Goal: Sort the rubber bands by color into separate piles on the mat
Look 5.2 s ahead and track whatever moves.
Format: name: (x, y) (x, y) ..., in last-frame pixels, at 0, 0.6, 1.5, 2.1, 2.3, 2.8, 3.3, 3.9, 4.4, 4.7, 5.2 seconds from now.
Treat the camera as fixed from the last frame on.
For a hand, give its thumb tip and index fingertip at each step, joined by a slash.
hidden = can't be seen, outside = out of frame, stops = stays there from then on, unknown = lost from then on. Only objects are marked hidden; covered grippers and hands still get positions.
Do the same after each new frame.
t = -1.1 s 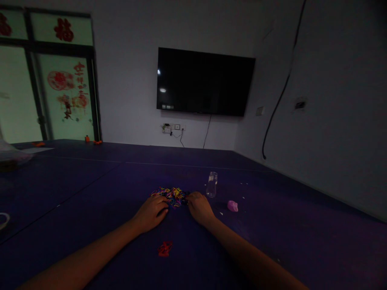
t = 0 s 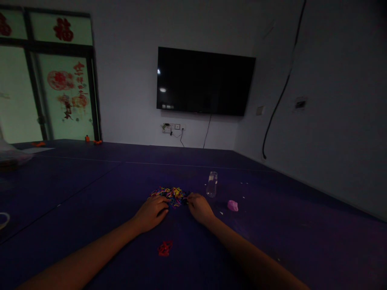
left hand: (166, 211)/(170, 212) (167, 211)/(169, 212) (167, 211)/(172, 210) (168, 211)/(172, 203) (169, 212)/(174, 204) (170, 213)/(172, 205) (170, 214)/(173, 205) stops
right hand: (190, 203)/(185, 205) (185, 203)/(178, 201) (180, 208)/(172, 205) (180, 205)/(176, 198) (178, 208)/(172, 203) (180, 204)/(176, 203) (180, 205)/(177, 201) (181, 205)/(177, 201) (181, 205)/(177, 202) (180, 205)/(175, 201) (178, 208)/(172, 206)

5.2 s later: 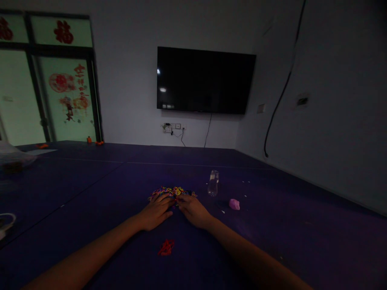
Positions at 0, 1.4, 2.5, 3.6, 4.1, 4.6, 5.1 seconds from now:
left hand: (172, 214)/(177, 203) (171, 213)/(178, 201) (168, 208)/(173, 204) stops
right hand: (179, 207)/(173, 205) (181, 205)/(174, 202) (170, 233)/(169, 237) (184, 202)/(177, 202) (169, 241)/(170, 250) (181, 202)/(177, 198) (179, 206)/(176, 200)

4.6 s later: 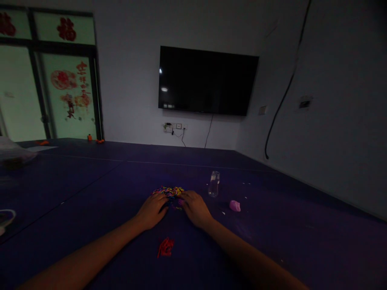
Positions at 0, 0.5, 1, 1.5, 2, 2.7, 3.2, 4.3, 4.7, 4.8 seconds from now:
left hand: (167, 208)/(170, 203) (167, 208)/(171, 202) (167, 207)/(171, 202) (167, 208)/(170, 202) (169, 209)/(173, 204) (172, 210)/(174, 201) (172, 211)/(176, 200) stops

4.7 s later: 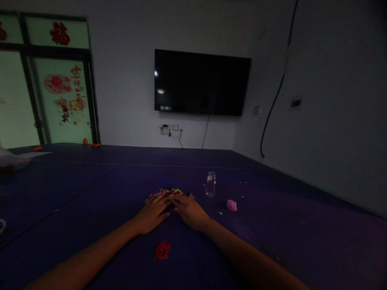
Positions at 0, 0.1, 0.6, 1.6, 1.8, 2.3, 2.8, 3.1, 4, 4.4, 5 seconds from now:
left hand: (169, 214)/(175, 201) (169, 214)/(175, 200) (164, 206)/(165, 196) (166, 209)/(168, 200) stops
right hand: (176, 210)/(170, 202) (176, 210)/(170, 202) (176, 209)/(172, 206) (184, 201)/(181, 204) (186, 202)/(181, 203) (186, 204)/(182, 206) (185, 202)/(179, 200) (188, 200)/(184, 203) (184, 205)/(179, 204) stops

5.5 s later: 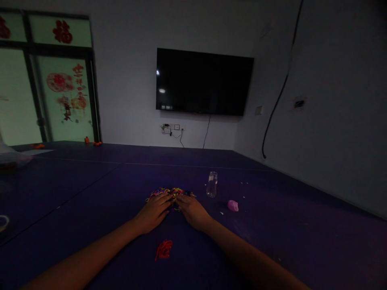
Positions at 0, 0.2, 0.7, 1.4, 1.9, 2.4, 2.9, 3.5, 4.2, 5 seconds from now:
left hand: (167, 212)/(175, 205) (167, 213)/(175, 206) (167, 212)/(175, 205) (166, 213)/(175, 204) (165, 211)/(173, 201) (166, 211)/(175, 202) (165, 209)/(170, 198) (166, 210)/(170, 200) stops

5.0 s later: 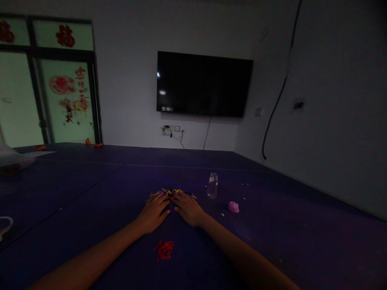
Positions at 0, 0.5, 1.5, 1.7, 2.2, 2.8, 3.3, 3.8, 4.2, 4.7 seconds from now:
left hand: (169, 211)/(171, 204) (169, 212)/(172, 206) (170, 212)/(173, 202) (169, 212)/(173, 203) (168, 210)/(172, 199) (168, 209)/(172, 199) (168, 209)/(173, 199) (168, 210)/(173, 200) (168, 209)/(173, 200) (168, 213)/(179, 208)
right hand: (175, 209)/(171, 201) (177, 208)/(173, 206) (175, 209)/(170, 203) (175, 209)/(170, 203) (179, 204)/(175, 201) (183, 202)/(179, 197) (177, 207)/(172, 201) (176, 208)/(173, 202) (178, 202)/(174, 201) (177, 204)/(176, 211)

